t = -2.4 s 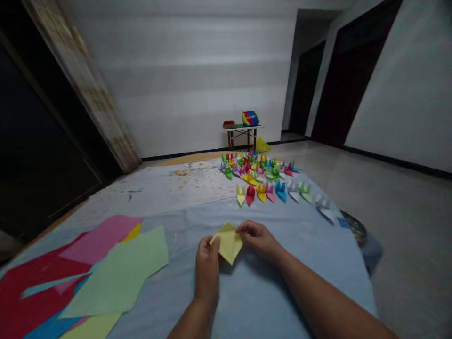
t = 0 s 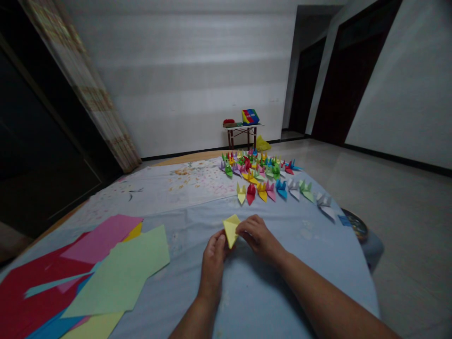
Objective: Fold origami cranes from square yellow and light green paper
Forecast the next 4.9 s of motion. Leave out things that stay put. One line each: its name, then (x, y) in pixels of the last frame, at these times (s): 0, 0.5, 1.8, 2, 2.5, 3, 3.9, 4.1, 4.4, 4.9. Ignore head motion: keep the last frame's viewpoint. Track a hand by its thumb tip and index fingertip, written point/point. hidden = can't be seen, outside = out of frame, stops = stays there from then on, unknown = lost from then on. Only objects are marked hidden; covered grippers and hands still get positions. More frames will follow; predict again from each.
folded yellow origami paper: (231, 231) (230, 234) (237, 236) (235, 248) (234, 244) (238, 252) (231, 245) (232, 247) (235, 247) (237, 253)
left hand: (225, 235)/(228, 231) (229, 237)/(230, 230) (235, 245)/(223, 226) (237, 244)/(231, 229) (230, 236)/(229, 233) (236, 241)/(235, 240) (232, 238)/(232, 237) (234, 239)/(233, 238) (238, 240)/(235, 236) (247, 251)/(240, 237)
right hand: (240, 234)/(237, 235) (235, 246)/(231, 245) (245, 226)/(244, 228) (241, 235)/(239, 236) (237, 246)/(235, 235) (243, 242)/(241, 243) (239, 234)/(237, 237) (238, 236)/(238, 239) stops

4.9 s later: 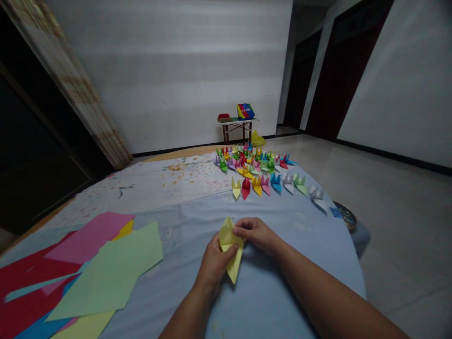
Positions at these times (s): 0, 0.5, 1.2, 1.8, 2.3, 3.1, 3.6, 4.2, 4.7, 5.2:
folded yellow origami paper: (232, 248) (234, 251) (237, 252) (236, 253) (236, 251) (232, 249) (233, 249) (233, 248) (232, 232) (233, 238)
left hand: (241, 246)/(235, 232) (243, 249)/(238, 234) (245, 253)/(241, 237) (244, 253)/(241, 238) (244, 252)/(240, 237) (241, 247)/(235, 233) (242, 247)/(237, 234) (241, 247)/(235, 232) (220, 230)/(231, 228) (232, 234)/(231, 229)
right hand: (233, 230)/(234, 235) (236, 226)/(236, 231) (238, 224)/(238, 227) (237, 222)/(238, 226) (236, 227)/(238, 230) (233, 231)/(237, 235) (235, 226)/(237, 231) (234, 237)/(234, 229) (234, 226)/(239, 230) (234, 227)/(238, 230)

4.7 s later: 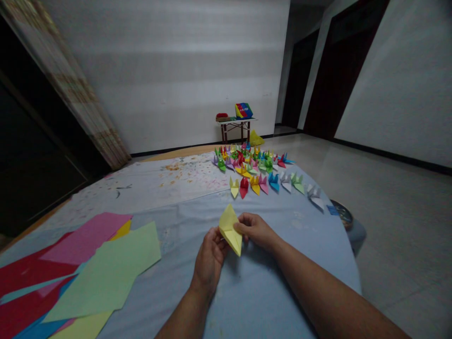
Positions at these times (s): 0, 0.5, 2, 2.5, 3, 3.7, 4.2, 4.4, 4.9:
folded yellow origami paper: (230, 231) (231, 237) (237, 248) (238, 250) (238, 251) (230, 239) (232, 238) (231, 239) (231, 244)
left hand: (218, 229)/(229, 227) (230, 233)/(230, 228) (243, 244)/(236, 230) (243, 244)/(236, 235) (244, 246)/(237, 236) (233, 234)/(227, 228) (224, 231)/(228, 226) (231, 234)/(230, 228) (227, 242)/(221, 235)
right hand: (233, 225)/(237, 229) (232, 226)/(236, 229) (232, 233)/(232, 233) (235, 225)/(234, 226) (237, 222)/(237, 221) (231, 233)/(236, 235) (231, 231)/(238, 232) (231, 235)/(238, 235) (235, 239)/(235, 237)

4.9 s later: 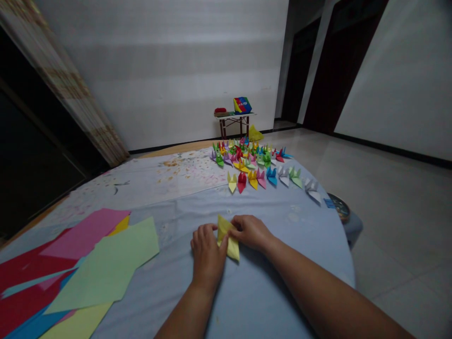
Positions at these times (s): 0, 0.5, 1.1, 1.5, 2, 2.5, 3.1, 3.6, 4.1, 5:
left hand: (224, 235)/(218, 229) (224, 232)/(213, 223) (229, 241)/(226, 233) (219, 241)/(224, 235) (226, 247)/(228, 241) (229, 253)/(231, 244) (227, 255)/(226, 239) (229, 253)/(228, 240) (219, 246)/(221, 233) (227, 256)/(227, 238)
right hand: (232, 232)/(232, 231) (228, 229)/(232, 231) (229, 236)/(231, 234) (230, 230)/(230, 223) (229, 230)/(227, 217) (227, 229)/(224, 226) stops

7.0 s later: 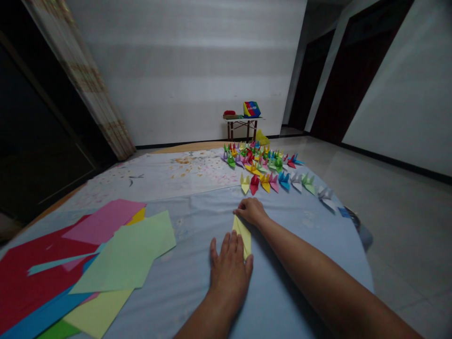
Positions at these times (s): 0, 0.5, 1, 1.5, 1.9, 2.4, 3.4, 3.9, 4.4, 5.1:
left hand: (250, 254)/(243, 237) (254, 256)/(242, 236) (272, 292)/(252, 259) (257, 292)/(244, 258) (256, 289)/(245, 256) (255, 287)/(244, 256) (248, 261)/(249, 252) (242, 246)/(244, 236) (243, 249)/(248, 236) (249, 252)/(248, 237)
right hand: (235, 212)/(239, 211) (238, 228)/(243, 226) (237, 228)/(243, 225) (238, 228)/(244, 225) (238, 228)/(243, 224) (238, 228)/(244, 225) (237, 229)/(243, 224) (248, 223)/(248, 225) (246, 229)/(247, 228) (236, 215)/(241, 215)

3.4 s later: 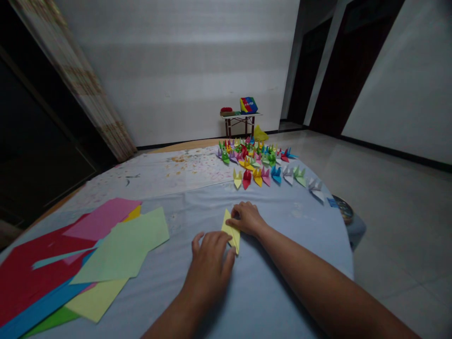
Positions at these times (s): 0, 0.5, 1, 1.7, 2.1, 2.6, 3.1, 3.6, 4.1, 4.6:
folded yellow origami paper: (231, 232) (232, 231) (232, 231) (233, 229) (233, 228) (232, 229) (232, 230) (232, 231) (227, 227) (221, 222)
left hand: (232, 250)/(235, 242) (230, 237)/(233, 228) (231, 240)/(237, 228) (236, 243)/(236, 229) (236, 243)/(236, 228) (236, 242)/(236, 228) (236, 243)/(236, 228) (232, 240)/(232, 222) (223, 229)/(230, 222) (217, 220)/(220, 213)
right hand: (227, 222)/(233, 218) (237, 216)/(238, 218) (235, 222)/(237, 221) (227, 209)/(232, 210) (230, 208)/(235, 211) (228, 214)/(235, 216) (225, 208)/(233, 210) (234, 217)/(238, 220) (230, 214)/(229, 220) (228, 215)/(225, 209)

